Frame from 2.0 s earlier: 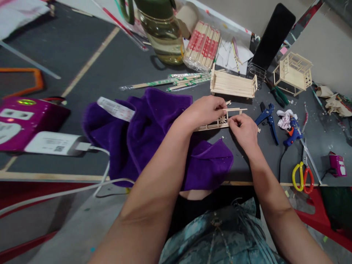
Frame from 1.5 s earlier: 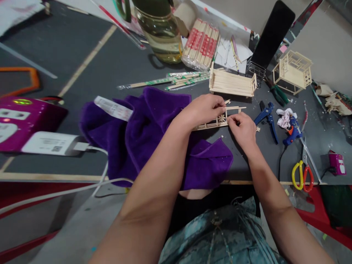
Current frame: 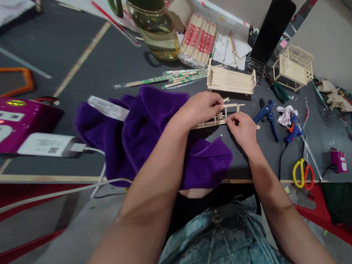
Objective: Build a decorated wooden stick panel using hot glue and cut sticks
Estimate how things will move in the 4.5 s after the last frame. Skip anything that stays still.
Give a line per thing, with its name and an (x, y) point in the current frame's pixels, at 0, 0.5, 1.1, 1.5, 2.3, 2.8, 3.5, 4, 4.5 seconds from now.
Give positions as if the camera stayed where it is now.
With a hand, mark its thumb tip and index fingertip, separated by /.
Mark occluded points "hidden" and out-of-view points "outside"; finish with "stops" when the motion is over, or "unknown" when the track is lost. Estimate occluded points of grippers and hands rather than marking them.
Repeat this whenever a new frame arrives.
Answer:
right hand: (228, 118)/(227, 124) (226, 118)/(226, 123) (226, 119)/(224, 122) (227, 118)/(224, 121) (226, 118)/(224, 122) (226, 118)/(224, 123) (226, 118)/(224, 122) (232, 115)/(229, 118) (232, 113)/(228, 115)

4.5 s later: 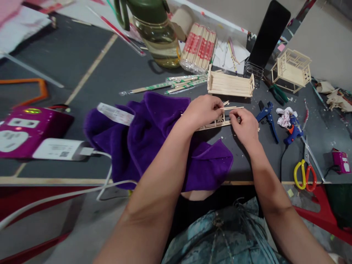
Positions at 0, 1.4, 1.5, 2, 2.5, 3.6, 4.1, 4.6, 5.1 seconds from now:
blue hot glue gun: (294, 131) (294, 131) (294, 131) (294, 131) (296, 129) (308, 126) (260, 126) (248, 132) (245, 133)
right hand: (232, 115)/(228, 117) (234, 111)/(230, 115) (248, 112)/(243, 114) (269, 128)/(271, 125) (292, 134)/(293, 136) (299, 131)/(297, 129) (249, 133)/(247, 134) (242, 138)/(241, 139) (241, 138)/(241, 139)

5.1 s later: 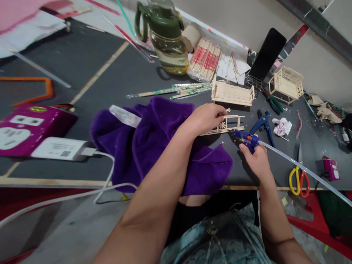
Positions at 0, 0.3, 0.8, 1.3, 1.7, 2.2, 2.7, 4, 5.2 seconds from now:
ladder-like wooden stick panel: (222, 125) (224, 124) (226, 133) (228, 136) (229, 135) (229, 135) (229, 134) (229, 135) (227, 118)
blue hot glue gun: (246, 139) (261, 137) (265, 130) (252, 136) (253, 137) (253, 136) (253, 135) (254, 133) (300, 133)
left hand: (222, 118)/(227, 119) (223, 119)/(228, 120) (223, 126)/(226, 131) (221, 126)/(225, 131) (225, 124)/(228, 128) (227, 123)/(229, 128) (227, 123)/(229, 128) (225, 122)/(229, 128) (226, 113)/(229, 111)
right hand: (240, 144)/(240, 145) (254, 142)/(252, 149) (259, 136)/(258, 144) (244, 144)/(244, 149) (247, 145)/(246, 145) (247, 144)/(248, 145) (247, 144)/(250, 146) (248, 140)/(252, 149) (296, 137)/(296, 136)

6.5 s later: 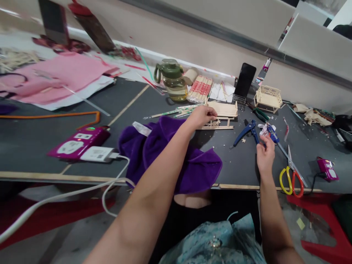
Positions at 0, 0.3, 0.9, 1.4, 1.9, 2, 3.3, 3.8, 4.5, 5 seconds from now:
small wooden flower ornament: (243, 140) (243, 140) (243, 140) (243, 140) (243, 141) (244, 141) (220, 129) (220, 127) (224, 127) (224, 128)
right hand: (259, 144)/(260, 138) (253, 145)/(251, 139) (245, 136)/(242, 136) (249, 123)/(246, 124) (247, 142)/(245, 143) (246, 142)/(244, 143) (221, 129)/(221, 128) (222, 128)/(220, 129) (226, 128)/(224, 128) (225, 128)/(223, 128)

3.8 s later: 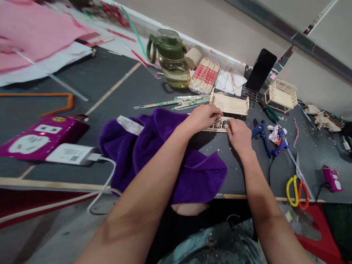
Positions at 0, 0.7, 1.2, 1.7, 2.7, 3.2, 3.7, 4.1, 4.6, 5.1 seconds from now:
ladder-like wooden stick panel: (218, 125) (218, 125) (218, 125) (218, 125) (222, 120) (226, 122) (234, 126) (242, 139) (236, 139) (236, 139)
small wooden flower ornament: (227, 125) (232, 127) (231, 127) (234, 127) (245, 120) (255, 118) (252, 118) (246, 122) (241, 123) (238, 123)
left hand: (218, 116)/(222, 118) (218, 116)/(222, 118) (218, 117)/(222, 118) (219, 117)/(222, 118) (223, 115)/(224, 118) (227, 107)/(226, 108) (237, 112)/(232, 114) (243, 121)/(236, 121) (238, 122)/(236, 122) (239, 124)/(237, 120)
right hand: (229, 128)/(227, 127) (234, 128)/(231, 127) (233, 128)/(230, 126) (236, 127)/(234, 128) (246, 120)/(247, 119) (255, 118)/(256, 115) (253, 118)/(254, 118) (247, 121)/(247, 121) (242, 121)/(242, 122) (239, 122)/(238, 125)

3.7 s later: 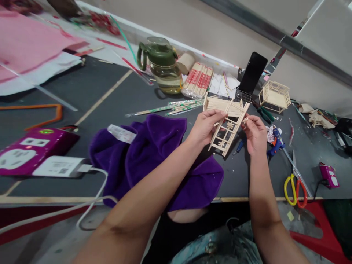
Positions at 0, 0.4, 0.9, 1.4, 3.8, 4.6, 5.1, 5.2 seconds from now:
ladder-like wooden stick panel: (228, 128) (237, 141) (231, 141) (231, 141) (222, 145) stops
small wooden flower ornament: (245, 120) (240, 124) (234, 125) (231, 126) (227, 130) (232, 130) stops
left hand: (230, 115)/(226, 116) (236, 123)/(230, 124) (231, 124)/(230, 124) (233, 126)/(231, 123) (236, 125)/(231, 124) (234, 131)/(233, 126) stops
right hand: (246, 119)/(248, 120) (240, 123)/(241, 123) (235, 123)/(236, 124) (233, 125)/(232, 127) (226, 129)/(233, 120) (238, 126)/(238, 123) (232, 130)/(235, 121) (231, 131)/(235, 122)

